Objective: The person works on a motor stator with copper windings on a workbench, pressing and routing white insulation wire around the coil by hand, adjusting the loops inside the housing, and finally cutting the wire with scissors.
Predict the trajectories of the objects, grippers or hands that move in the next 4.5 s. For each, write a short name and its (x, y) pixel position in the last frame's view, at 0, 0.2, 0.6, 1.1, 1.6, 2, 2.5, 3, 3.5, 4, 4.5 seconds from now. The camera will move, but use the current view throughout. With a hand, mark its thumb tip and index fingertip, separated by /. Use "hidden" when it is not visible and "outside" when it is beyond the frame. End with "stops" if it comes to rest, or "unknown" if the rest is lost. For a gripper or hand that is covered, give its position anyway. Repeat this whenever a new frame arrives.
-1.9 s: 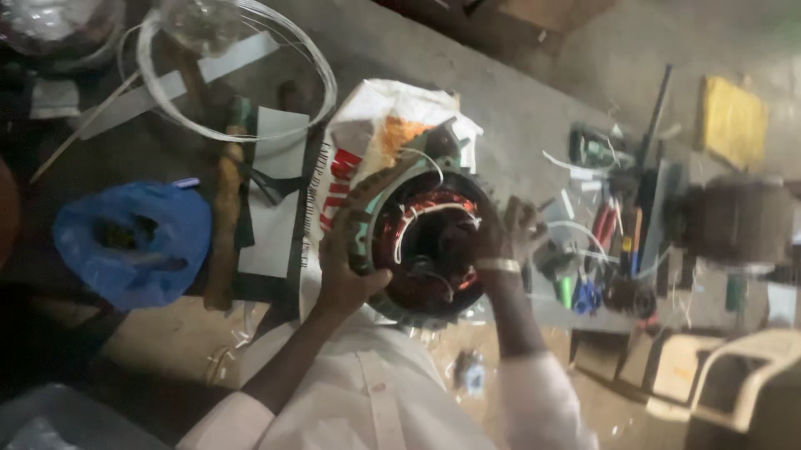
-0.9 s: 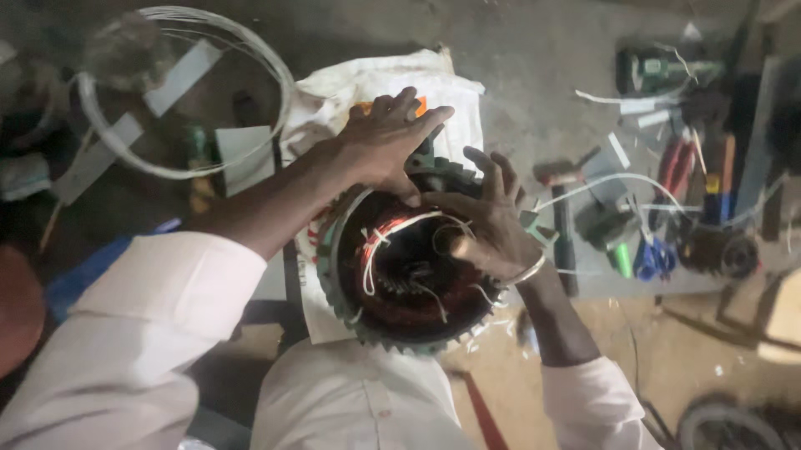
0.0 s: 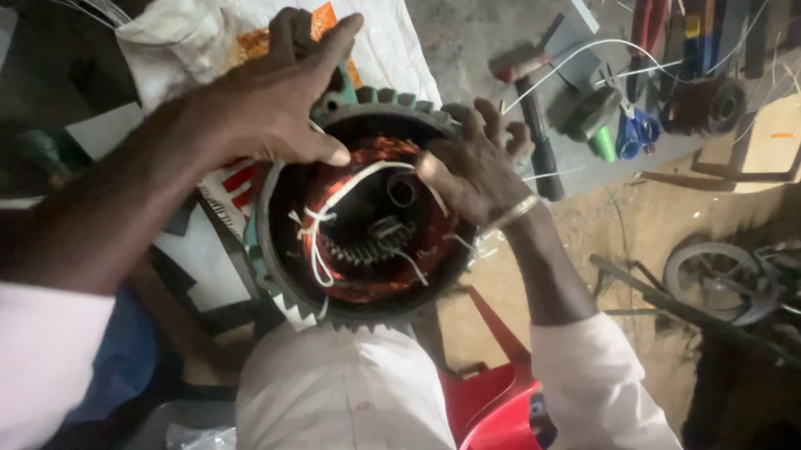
green motor stator with copper windings: (365, 215) (363, 206) (364, 205) (366, 193) (377, 206) (373, 217) (366, 214) (356, 202) (360, 201) (352, 198) (357, 196)
left hand: (337, 173)/(343, 15) (327, 158)/outside (332, 149)/(326, 35) (334, 146)/outside (347, 159)/(352, 4) (348, 172)/(357, 22) (331, 161)/(336, 3) (313, 132)/outside (303, 221)/(227, 165) (422, 311)/(388, 278) (426, 296)/(374, 255)
right hand: (422, 171)/(419, 161) (429, 162)/(418, 143) (444, 296)/(439, 208) (401, 337)/(416, 251) (384, 330)/(378, 253) (381, 336)/(369, 253) (460, 169)/(428, 144) (451, 221)/(434, 194) (440, 218)/(414, 209) (440, 212)/(418, 210) (441, 205)/(417, 200)

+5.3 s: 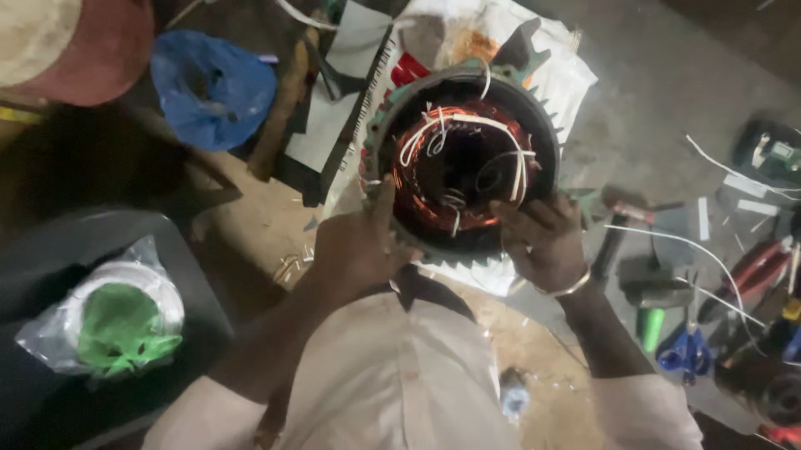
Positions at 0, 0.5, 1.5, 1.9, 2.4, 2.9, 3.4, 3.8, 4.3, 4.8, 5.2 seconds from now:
left hand: (413, 259)/(385, 177) (428, 137)/(419, 81) (444, 158)/(451, 79) (449, 223)/(454, 197) (446, 206)/(444, 202) (458, 205)/(452, 199) (452, 210)/(449, 201) (396, 234)/(400, 222) (392, 214)/(389, 195) (401, 180)/(394, 169) (403, 198)/(397, 188)
right hand: (509, 233)/(497, 204) (504, 233)/(495, 204) (497, 232)/(489, 200) (499, 217)/(489, 190) (507, 214)/(496, 189) (515, 215)/(507, 189) (512, 220)/(503, 191) (509, 220)/(499, 195) (508, 218)/(498, 192) (511, 221)/(502, 198) (534, 252)/(543, 227)

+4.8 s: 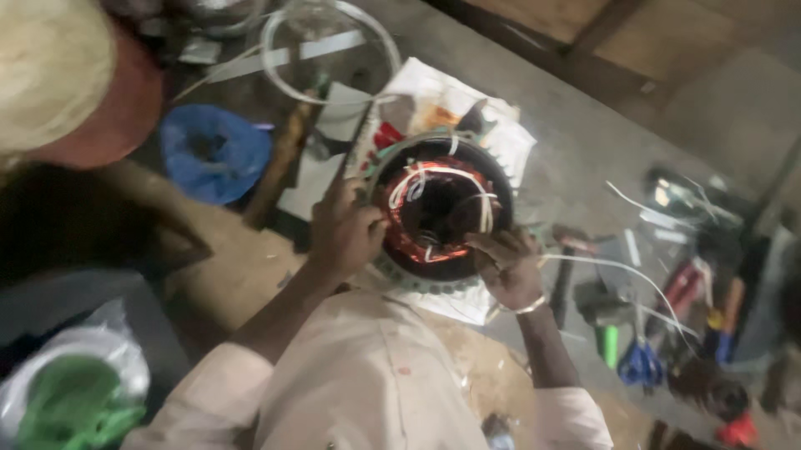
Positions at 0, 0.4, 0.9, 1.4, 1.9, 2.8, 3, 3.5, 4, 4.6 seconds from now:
green motor stator with copper windings: (441, 210) (445, 221) (440, 216) (440, 223) (431, 219) (441, 238) (444, 235) (439, 219) (434, 215) (438, 235)
left hand: (385, 226)/(378, 217) (387, 241)/(381, 233) (389, 243)/(366, 199) (386, 260)/(359, 209) (382, 265)/(358, 214) (387, 259)/(362, 205) (394, 257)/(363, 201) (399, 254)/(359, 196) (395, 256)/(360, 199) (386, 259)/(363, 205)
right hand: (480, 257)/(471, 238) (501, 282)/(506, 261) (407, 291)/(417, 267) (367, 293)/(395, 256) (414, 214)/(447, 180) (483, 236)/(503, 228) (481, 233)/(507, 226) (407, 268)/(414, 249) (414, 226)/(433, 194) (514, 213)/(513, 213)

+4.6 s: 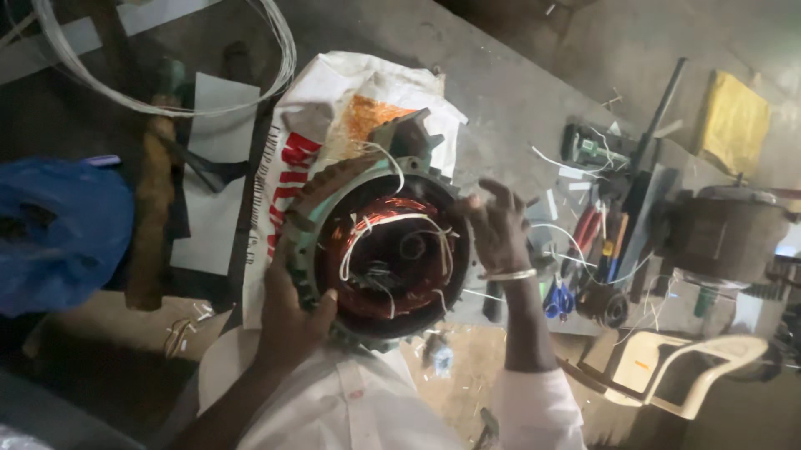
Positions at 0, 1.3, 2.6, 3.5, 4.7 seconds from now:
left hand: (330, 295)/(287, 239) (339, 281)/(289, 227) (380, 192)/(368, 94) (395, 183)/(381, 84) (382, 186)/(366, 95)
right hand: (456, 213)/(450, 203) (356, 265)/(384, 211) (438, 252)/(436, 233) (357, 338)/(393, 284) (449, 192)/(434, 208)

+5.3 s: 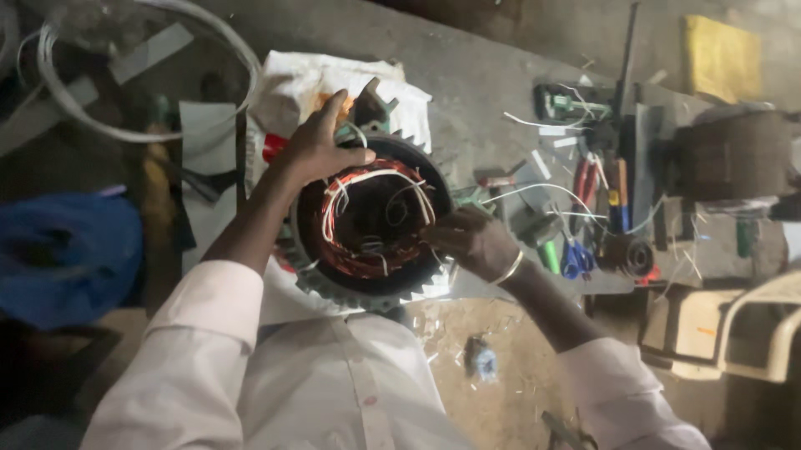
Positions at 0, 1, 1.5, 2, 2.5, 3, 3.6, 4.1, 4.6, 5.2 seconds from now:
left hand: (372, 161)/(342, 88) (401, 313)/(371, 276) (396, 305)/(354, 259) (393, 296)/(360, 252) (367, 273)/(350, 261) (325, 152)/(312, 201) (313, 171)/(302, 107) (376, 262)/(365, 225) (317, 272)/(276, 240) (288, 282)/(285, 251)
right hand: (437, 245)/(425, 231) (413, 240)/(401, 233) (407, 237)/(397, 225) (411, 226)/(402, 216) (417, 223)/(413, 215) (415, 220)/(411, 213) (411, 227)/(405, 220) (411, 225)/(401, 218) (440, 230)/(438, 223) (438, 284)/(446, 275)

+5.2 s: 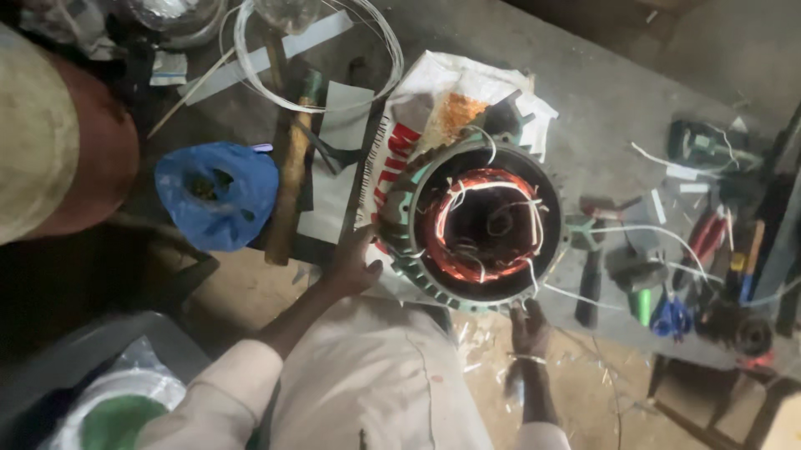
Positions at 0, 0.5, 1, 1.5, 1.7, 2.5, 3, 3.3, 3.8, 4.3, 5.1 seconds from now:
green motor stator with copper windings: (478, 222) (477, 227) (501, 221) (504, 228) stops
left hand: (377, 260)/(381, 232) (426, 142)/(434, 133) (411, 255)/(407, 234) (443, 316)/(432, 293) (437, 320)/(443, 310) (427, 368)/(430, 367) (461, 382)/(464, 372) (439, 356)/(440, 349) (432, 374)/(436, 372) (416, 342)/(411, 340) (405, 286)/(404, 285)
right hand: (513, 301)/(522, 295) (612, 238)/(605, 228) (566, 182)/(565, 134) (475, 343)/(477, 331) (449, 326)/(449, 308) (480, 316)/(472, 311) (456, 347)/(462, 336) (472, 332)/(466, 326) (456, 329)/(457, 319) (449, 325)/(451, 318) (413, 309)/(420, 290)

